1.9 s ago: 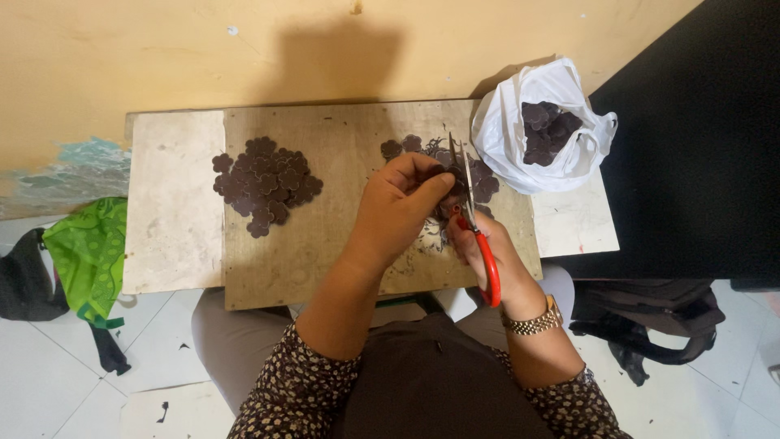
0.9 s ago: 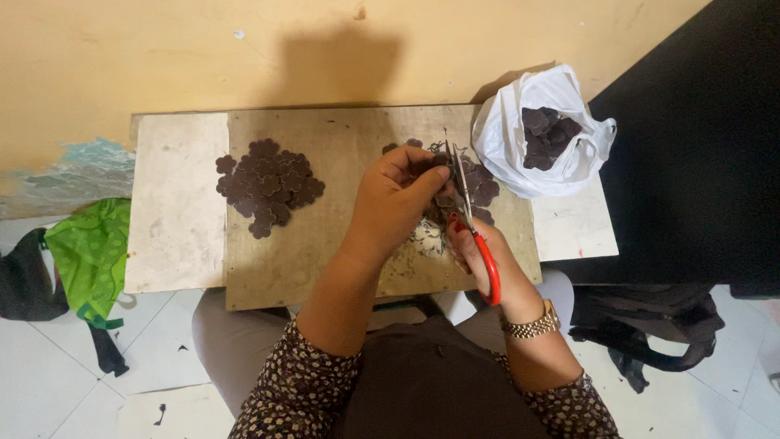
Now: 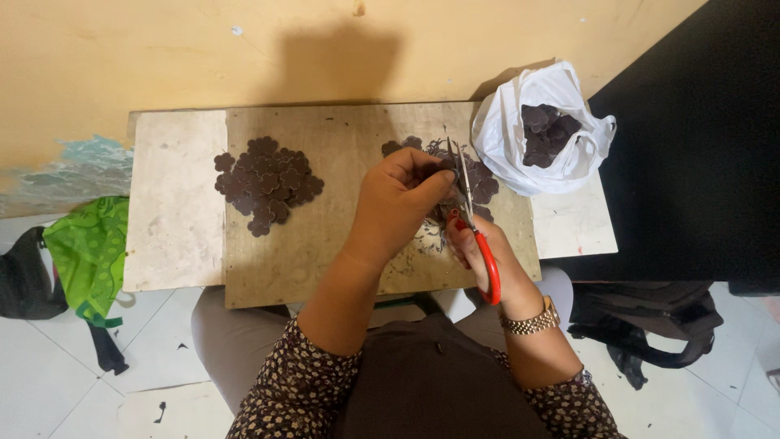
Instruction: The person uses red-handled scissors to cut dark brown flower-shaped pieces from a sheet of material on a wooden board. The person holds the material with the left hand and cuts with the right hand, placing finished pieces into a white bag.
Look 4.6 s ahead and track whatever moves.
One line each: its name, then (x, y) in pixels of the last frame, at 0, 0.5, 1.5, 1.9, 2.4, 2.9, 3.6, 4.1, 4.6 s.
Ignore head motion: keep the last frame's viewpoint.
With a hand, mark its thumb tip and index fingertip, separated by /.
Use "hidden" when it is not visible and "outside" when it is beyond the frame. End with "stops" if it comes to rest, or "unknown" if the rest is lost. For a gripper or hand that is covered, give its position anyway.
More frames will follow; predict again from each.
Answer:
red-handled scissors: (470, 222) (469, 223) (470, 226) (470, 229) (470, 228) (490, 215) (463, 236) (476, 227) (481, 232)
dark brown flower-shaped piece: (444, 174) (438, 171) (440, 171) (447, 175) (447, 175) (470, 172) (445, 185) (263, 190) hidden
left hand: (446, 176)/(443, 172) (445, 177)/(433, 148) (442, 178)/(439, 162) (452, 187)/(440, 166) (449, 190)/(435, 166) (456, 185)/(460, 164) (451, 188)/(451, 180) (288, 193)/(239, 181) (410, 256)/(380, 202)
right hand: (467, 233)/(454, 248) (464, 237)/(454, 247) (467, 241)/(457, 253) (476, 250)/(458, 255) (465, 253)/(461, 249) (494, 238)/(466, 245) (451, 236)/(448, 249) (467, 227)/(463, 249) (468, 229)/(464, 247)

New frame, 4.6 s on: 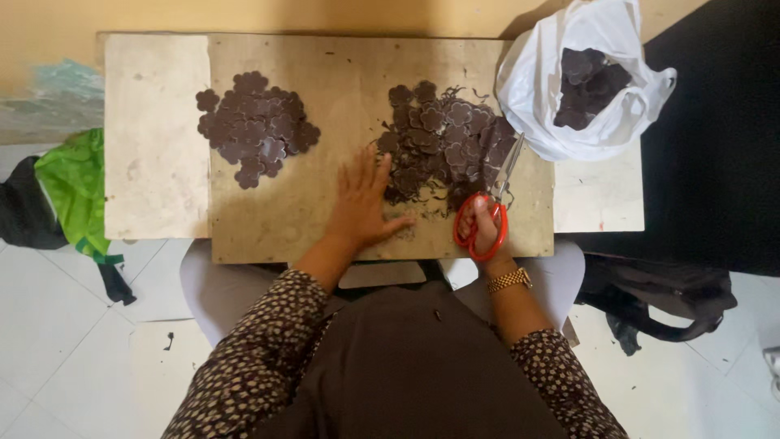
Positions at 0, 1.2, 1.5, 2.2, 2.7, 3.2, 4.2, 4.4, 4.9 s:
red-handled scissors: (494, 199) (510, 146) (543, 137) (611, 167) (610, 173) (504, 185) stops
dark brown flower-outlined piece: hidden (451, 151) (480, 136) (500, 166) (501, 160) (501, 107) (508, 109) (507, 108) (500, 107)
left hand: (413, 219)/(383, 157) (437, 153)/(433, 140) (438, 138)/(440, 117) (464, 162)/(479, 158) (490, 161)/(489, 146) (486, 120)/(475, 108) (497, 127)/(484, 127) (495, 124)/(483, 127) (488, 122)/(479, 124)
right hand: (479, 195)/(472, 213) (462, 156)/(478, 153) (493, 146)/(512, 148) (517, 175)/(546, 178) (522, 180)/(548, 186) (465, 211)/(462, 196) (502, 226)/(451, 198) (506, 225)/(450, 194) (504, 229)/(464, 207)

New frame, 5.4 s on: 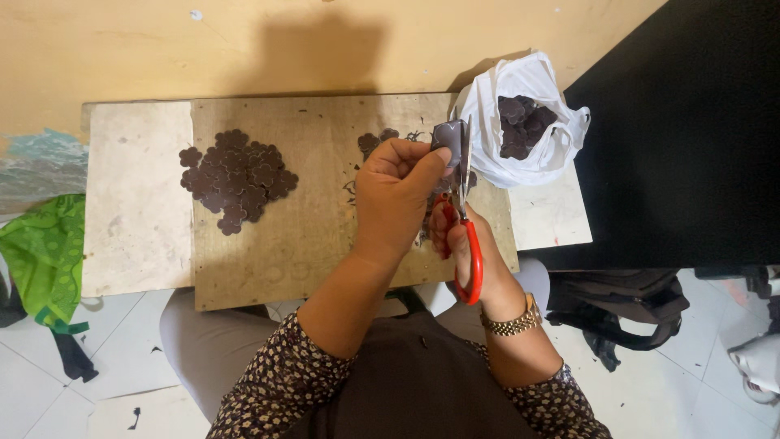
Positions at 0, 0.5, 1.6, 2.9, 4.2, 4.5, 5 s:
dark brown flower-outlined piece: (448, 141) (451, 146) (450, 156) (444, 165) (440, 163) (449, 175) (461, 184)
left hand: (442, 154)/(435, 155) (446, 159)/(435, 160) (446, 162)/(445, 155) (444, 169)/(441, 169) (442, 168)/(442, 166) (448, 178)/(449, 181) (461, 184)/(454, 181)
right hand: (467, 238)/(437, 232) (462, 239)/(435, 222) (463, 242)/(429, 218) (471, 261)/(425, 212) (461, 251)/(435, 233) (476, 258)/(426, 212) (481, 257)/(430, 220)

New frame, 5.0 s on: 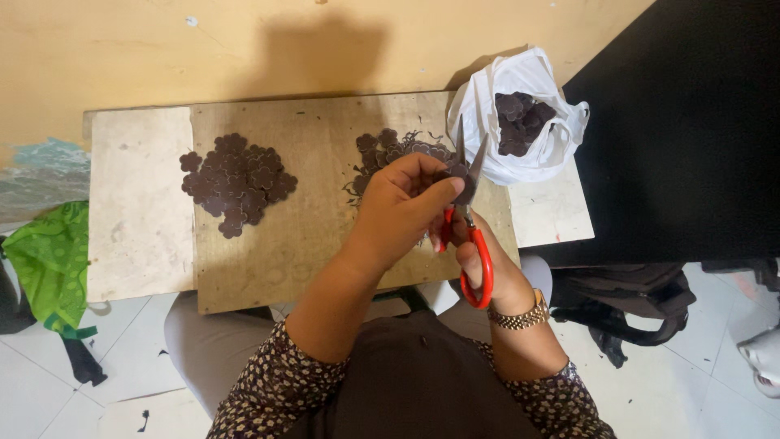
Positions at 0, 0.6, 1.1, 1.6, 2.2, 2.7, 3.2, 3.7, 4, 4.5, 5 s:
dark brown flower-outlined piece: (457, 183) (450, 178) (446, 178) (443, 178) (436, 176) (432, 173) (427, 174) (427, 175) (438, 171) stops
left hand: (457, 183)/(450, 180) (449, 177)/(446, 172) (445, 177)/(444, 173) (443, 178)/(441, 176) (442, 177)/(442, 180) (442, 176)/(440, 180) (439, 176)/(439, 180) (440, 182)/(441, 179) (441, 180)/(445, 169) (442, 178)/(434, 162) (443, 176)/(432, 163)
right hand: (478, 256)/(428, 219) (467, 243)/(441, 229) (464, 237)/(445, 235) (463, 233)/(446, 236) (466, 243)/(428, 218) (462, 239)/(433, 233) (463, 232)/(448, 249) (468, 231)/(438, 233) (469, 235)/(442, 242) (465, 246)/(436, 241) (462, 244)/(451, 246)

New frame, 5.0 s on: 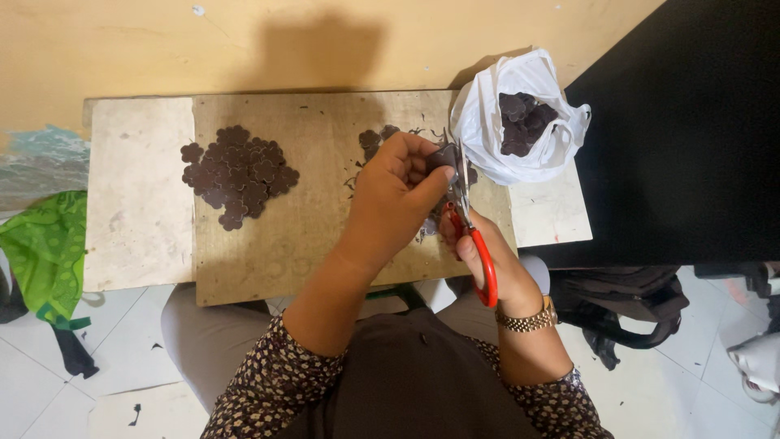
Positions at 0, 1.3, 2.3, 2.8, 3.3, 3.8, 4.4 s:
dark brown flower-outlined piece: (442, 162) (440, 165) (440, 165) (444, 169) (450, 179) (450, 179) (458, 185)
left hand: (448, 172)/(438, 159) (446, 175)/(432, 157) (443, 174)/(440, 169) (445, 180)/(441, 174) (454, 188)/(451, 189) stops
right hand: (466, 240)/(454, 242) (462, 244)/(447, 241) (465, 245)/(433, 220) (462, 249)/(431, 221) (474, 255)/(433, 231) (469, 247)/(433, 223) (471, 245)/(435, 223)

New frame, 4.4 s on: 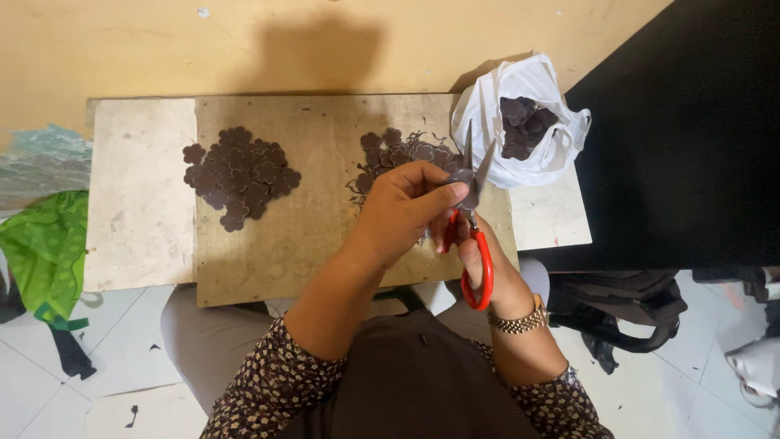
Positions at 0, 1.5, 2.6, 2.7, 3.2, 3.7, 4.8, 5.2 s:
dark brown flower-outlined piece: (461, 188) (450, 180) (448, 178) (448, 178) (440, 173) (431, 169) stops
left hand: (458, 189)/(451, 197) (451, 177)/(450, 178) (447, 176)/(445, 179) (448, 175)/(445, 176) (443, 173)/(440, 170) (436, 170)/(433, 168) (438, 181)/(433, 162) (438, 183)/(434, 165)
right hand: (474, 248)/(437, 225) (468, 246)/(434, 229) (461, 229)/(439, 236) (461, 229)/(441, 237) (463, 230)/(445, 242) (453, 228)/(445, 245) (459, 242)/(443, 250) (455, 237)/(440, 247)

